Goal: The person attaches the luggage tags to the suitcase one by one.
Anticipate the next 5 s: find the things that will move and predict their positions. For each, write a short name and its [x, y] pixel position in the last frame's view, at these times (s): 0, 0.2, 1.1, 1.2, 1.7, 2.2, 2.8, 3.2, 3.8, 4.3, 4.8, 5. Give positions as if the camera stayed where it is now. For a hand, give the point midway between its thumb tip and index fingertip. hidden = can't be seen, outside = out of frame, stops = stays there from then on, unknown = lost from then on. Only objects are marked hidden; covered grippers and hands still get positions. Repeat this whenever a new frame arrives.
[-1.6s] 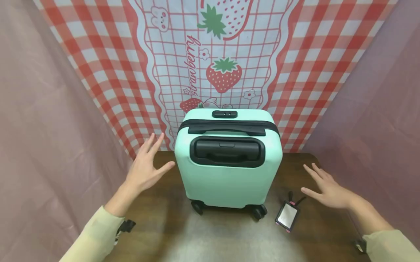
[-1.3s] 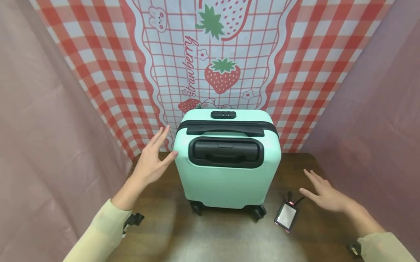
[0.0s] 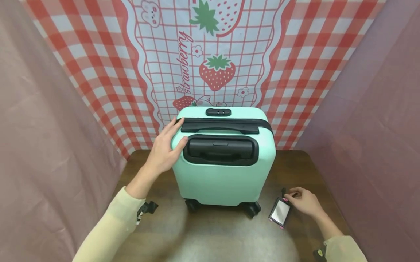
pink luggage tag with black strap: [280, 212] [279, 212] [278, 213] [276, 214] [275, 216] [279, 210] [285, 188] [289, 171] [302, 148] [297, 151] [260, 143] [252, 140]
right hand: [291, 193] [296, 196] [289, 203] [288, 203] [283, 204] [288, 201] [292, 181] [298, 163] [315, 137] [311, 133] [276, 125] [270, 123]

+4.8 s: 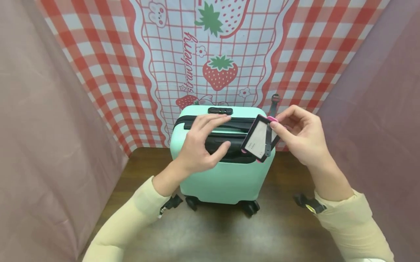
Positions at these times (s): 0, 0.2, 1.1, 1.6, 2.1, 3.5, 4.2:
pink luggage tag with black strap: [260, 139] [253, 136] [250, 148] [251, 146] [250, 145] [258, 165] [240, 158]
left hand: [233, 130] [247, 137] [256, 129] [250, 119] [247, 110] [209, 119] [212, 123]
right hand: [276, 123] [270, 121] [264, 128] [269, 131] [268, 137] [272, 155] [253, 152]

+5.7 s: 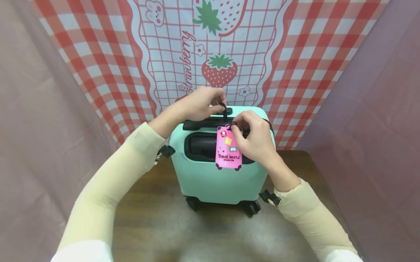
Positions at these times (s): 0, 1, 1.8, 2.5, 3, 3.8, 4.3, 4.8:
pink luggage tag with black strap: [228, 148] [231, 140] [236, 140] [230, 143] [231, 144] [231, 144] [228, 145] [224, 146]
left hand: [228, 108] [226, 112] [232, 113] [230, 115] stops
right hand: [236, 125] [231, 110] [234, 111] [233, 113] stops

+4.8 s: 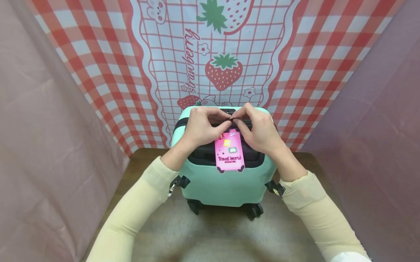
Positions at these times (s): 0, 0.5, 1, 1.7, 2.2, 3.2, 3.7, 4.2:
right hand: [238, 119] [240, 117] [237, 120] [238, 120] [239, 117] [241, 110] [236, 117] [235, 120]

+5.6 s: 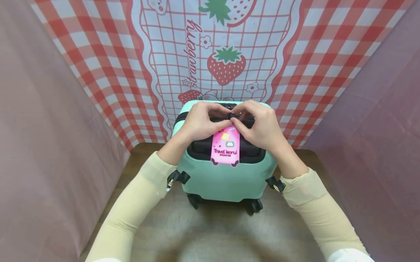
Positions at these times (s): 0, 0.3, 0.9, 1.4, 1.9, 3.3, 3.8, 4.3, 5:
right hand: [236, 116] [236, 116] [237, 117] [239, 113] [234, 117] [237, 109] [241, 106] [240, 108] [247, 104]

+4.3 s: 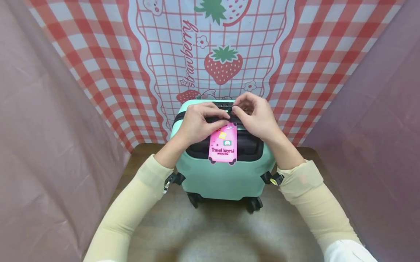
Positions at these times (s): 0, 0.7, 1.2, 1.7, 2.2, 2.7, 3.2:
right hand: [237, 107] [243, 103] [245, 103] [241, 105] [244, 104] [241, 105] [239, 100]

